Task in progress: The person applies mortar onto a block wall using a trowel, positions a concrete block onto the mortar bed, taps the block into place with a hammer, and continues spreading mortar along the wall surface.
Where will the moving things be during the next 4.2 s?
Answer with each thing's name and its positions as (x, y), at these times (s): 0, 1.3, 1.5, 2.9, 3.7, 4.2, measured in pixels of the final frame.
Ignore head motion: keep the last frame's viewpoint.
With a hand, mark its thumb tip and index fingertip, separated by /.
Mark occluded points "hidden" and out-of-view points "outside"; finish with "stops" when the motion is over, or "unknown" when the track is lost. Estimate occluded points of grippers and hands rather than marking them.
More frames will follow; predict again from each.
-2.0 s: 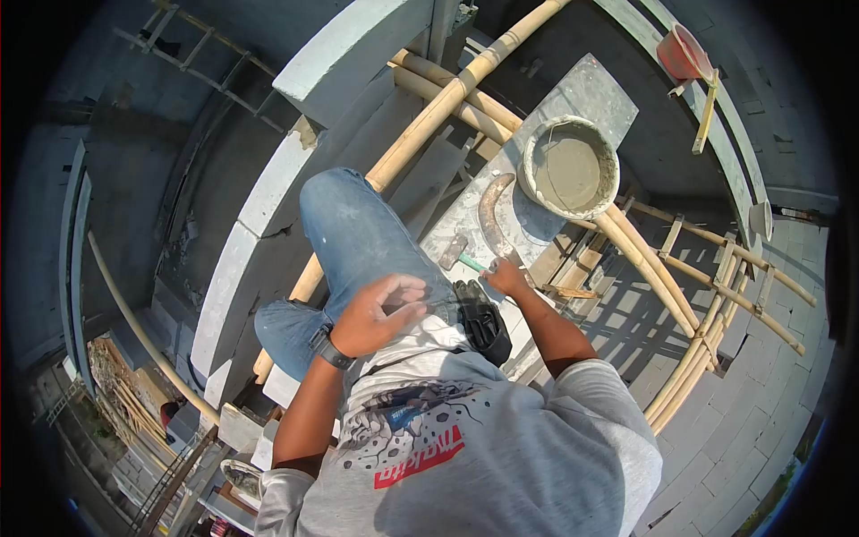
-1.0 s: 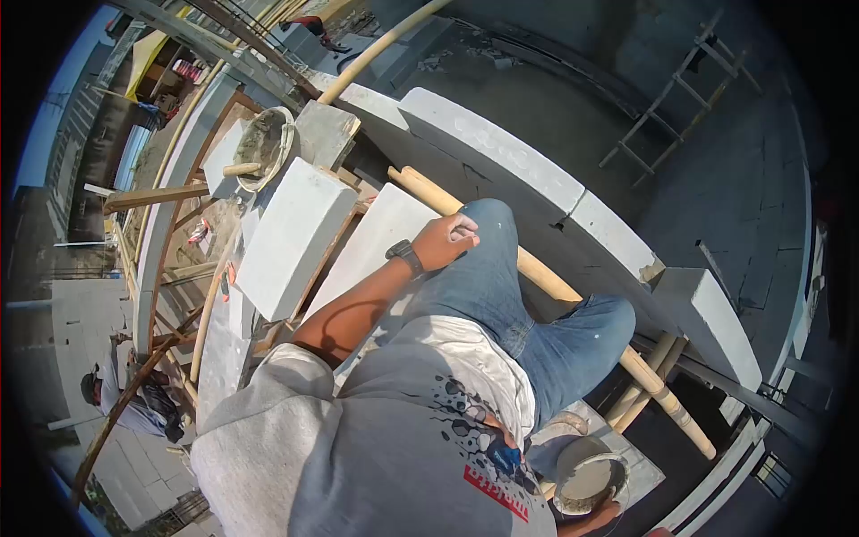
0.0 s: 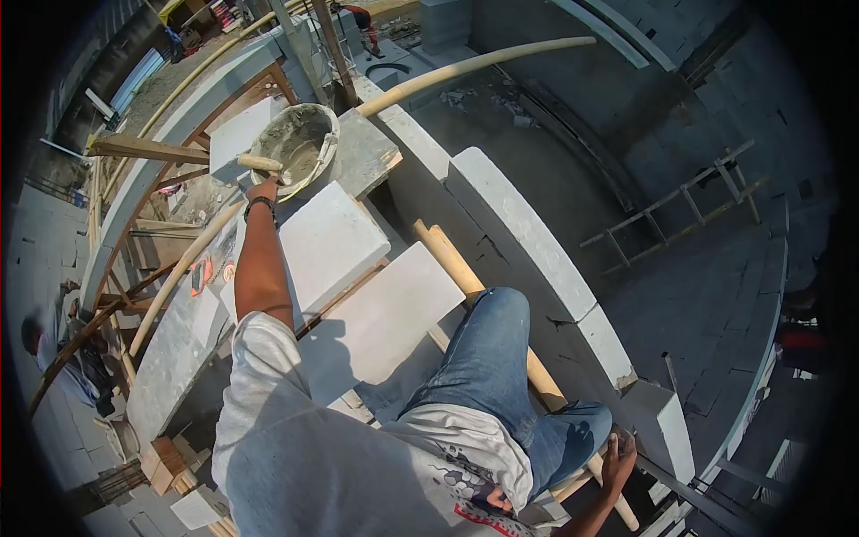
white mortar bucket with yellow handle: (294, 152) (591, 395) (591, 417) (621, 463) (616, 465) (620, 471)
wooden-handled trowel: (272, 168) (594, 419) (598, 455) (619, 477) (591, 457) (577, 453)
left hand: (275, 174)/(259, 189) (590, 364)/(591, 341) (596, 392)/(600, 374) (645, 456)/(645, 451) (635, 458)/(655, 455) (638, 463)/(656, 462)
right hand: (614, 435)/(624, 431) (631, 389)/(669, 378) (623, 435)/(647, 430) (596, 478)/(604, 478) (576, 483)/(580, 481) (570, 488)/(575, 485)

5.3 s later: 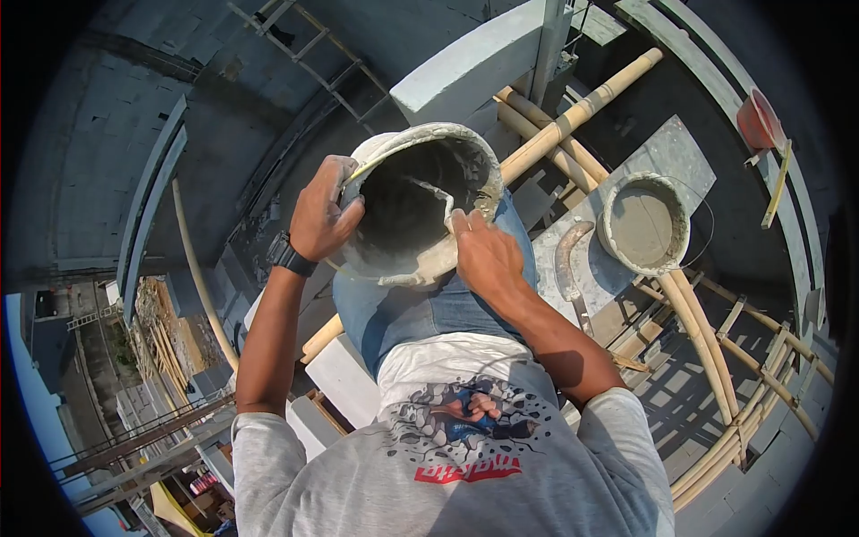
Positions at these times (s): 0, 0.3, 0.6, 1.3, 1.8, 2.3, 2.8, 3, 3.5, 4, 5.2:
white mortar bucket with yellow handle: (416, 205) (418, 203) (419, 203) (421, 204) (418, 203) (414, 194) (421, 187) (432, 174) (488, 182) (486, 181) (464, 190)
wooden-handled trowel: (447, 201) (428, 234) (425, 209) (470, 174) (453, 214) (467, 227) (421, 248) (451, 226) (649, 263) (616, 325) (509, 200)
left hand: (357, 200)/(355, 176) (361, 196)/(360, 171) (360, 192)/(359, 167) (374, 200)/(371, 173) (378, 201)/(374, 171) (390, 223)/(391, 194) (375, 194)/(375, 167) (353, 167)/(353, 143) (435, 157)/(425, 141) (438, 155)/(430, 142) (408, 165)/(415, 137)
right hand: (462, 239)/(464, 229) (448, 260)/(450, 248) (442, 241)/(441, 230) (481, 210)/(485, 200) (469, 244)/(470, 230) (480, 243)/(488, 234) (430, 272)/(429, 266) (470, 274)/(460, 256) (626, 293)/(639, 279) (595, 365)/(613, 343) (517, 254)/(524, 224)

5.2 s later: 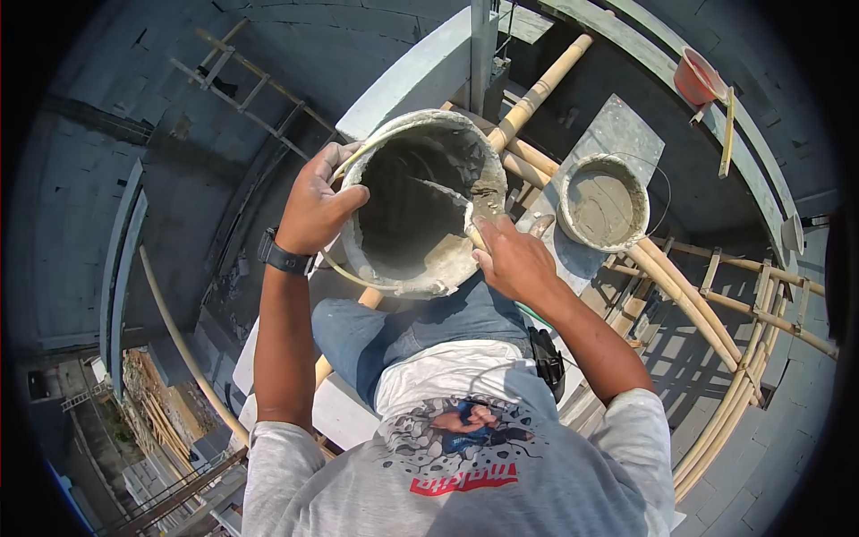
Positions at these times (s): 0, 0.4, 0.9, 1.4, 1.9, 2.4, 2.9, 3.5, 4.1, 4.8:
white mortar bucket with yellow handle: (421, 203) (417, 207) (418, 210) (419, 210) (412, 207) (416, 207) (416, 206) (410, 212) (405, 211) (421, 214)
wooden-handled trowel: (466, 205) (442, 230) (457, 188) (452, 217) (447, 239) (444, 181) (437, 197) (439, 214) (437, 238) (463, 195)
left hand: (365, 188)/(367, 161) (354, 199)/(353, 175) (361, 208)/(358, 189) (360, 208)/(361, 185) (351, 198)/(357, 163) (354, 195)/(360, 160) (350, 195)/(358, 161) (353, 197)/(363, 163) (373, 198)/(357, 176) (403, 196)/(389, 170)
right hand: (483, 254)/(485, 225) (476, 271)/(468, 252) (474, 235)/(471, 215) (474, 263)/(468, 238) (478, 278)/(468, 258) (456, 230)/(457, 205) (456, 242)/(452, 220) (460, 261)/(456, 231) (468, 280)/(455, 246) (478, 236)/(479, 229)

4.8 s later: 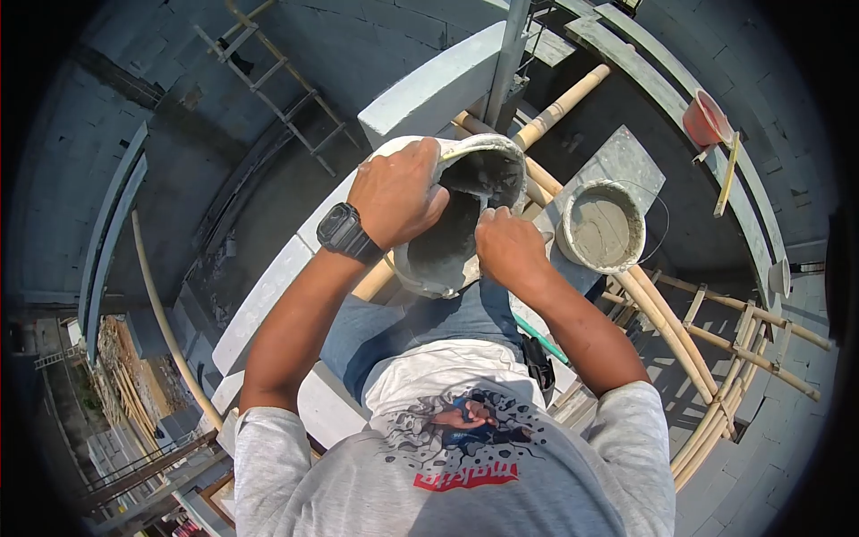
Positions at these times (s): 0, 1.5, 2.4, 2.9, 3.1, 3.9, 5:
white mortar bucket with yellow handle: (450, 208) (455, 177) (433, 205) (432, 203) (439, 202) (448, 210) (444, 197)
wooden-handled trowel: (483, 199) (601, 266) (453, 226) (450, 241) (474, 211) (474, 225) (599, 272)
left hand: (435, 188)/(426, 161) (389, 150)/(373, 147) (369, 193)/(368, 169) (376, 189)/(373, 168) (392, 189)/(383, 173) (414, 206)/(416, 177) (368, 185)/(367, 168)
right hand: (493, 239)/(494, 233) (578, 300)/(596, 281) (475, 268)/(473, 256) (471, 279)/(473, 259) (480, 250)/(484, 236) (485, 265)/(492, 257) (579, 315)/(596, 295)

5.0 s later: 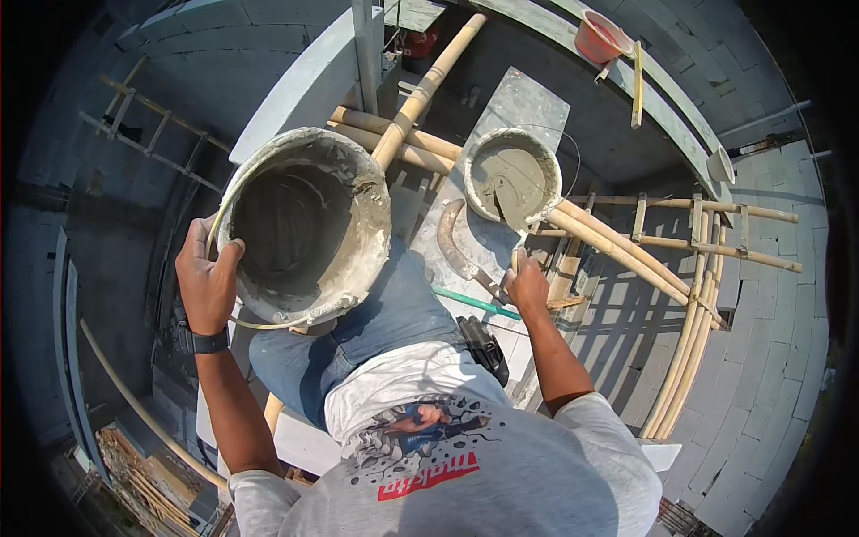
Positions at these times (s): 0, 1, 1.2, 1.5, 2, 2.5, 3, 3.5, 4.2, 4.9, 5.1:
white mortar bucket with yellow handle: (303, 228) (100, 330) (129, 339) (144, 322) (182, 347) hidden hidden hidden hidden hidden hidden
wooden-handled trowel: (518, 226) (496, 231) (510, 267) (511, 257) (527, 214) (521, 190) (545, 160) (520, 192) (527, 180) (522, 188) (534, 168)
left hand: (233, 244)/(228, 226) (128, 388)/(127, 388) (157, 388)/(157, 386) (159, 365)/(163, 362) (185, 304)/(197, 303) (305, 236)/(299, 224) (273, 249)/(270, 241) (276, 257)/(273, 253) (294, 245)/(284, 231) (320, 235)/(312, 216) (303, 242)/(295, 224)
right hand: (511, 276)/(523, 249) (499, 243)/(492, 245) (518, 292)/(520, 288) (510, 286)/(520, 281) (533, 239)/(547, 235) (533, 203)/(536, 209) (556, 171)/(557, 173) (536, 202)/(539, 205) (542, 192)/(543, 193) (535, 196)/(536, 197) (540, 181)/(541, 185)

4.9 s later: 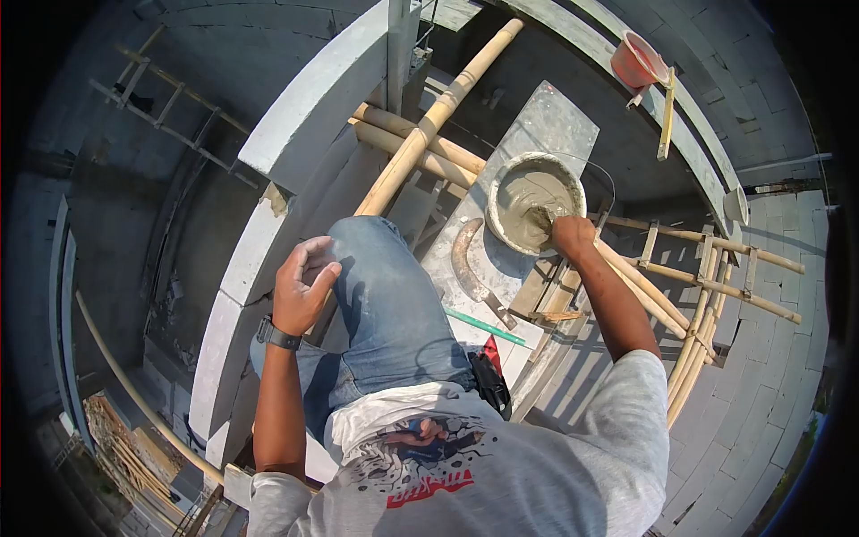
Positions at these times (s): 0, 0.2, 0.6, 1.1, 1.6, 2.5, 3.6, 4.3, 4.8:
wooden-handled trowel: (546, 220) (562, 201) (540, 227) (536, 235) (556, 228) (549, 236) (255, 238) (231, 300) (423, 198)
left hand: (335, 266)/(328, 242) (316, 270)/(308, 248) (324, 264)/(319, 245) (308, 277)/(301, 259) (305, 299)/(296, 281) (287, 305)/(279, 288) (280, 429)/(264, 440) (297, 429)/(282, 441) (292, 428)/(276, 436)
right hand: (559, 230)/(559, 231) (566, 216)/(566, 218) (556, 253)/(559, 254) (542, 225)/(546, 226) (569, 236)/(571, 226) (549, 247)/(552, 252) (289, 241)/(277, 228) (260, 293)/(245, 290) (443, 244)/(451, 224)

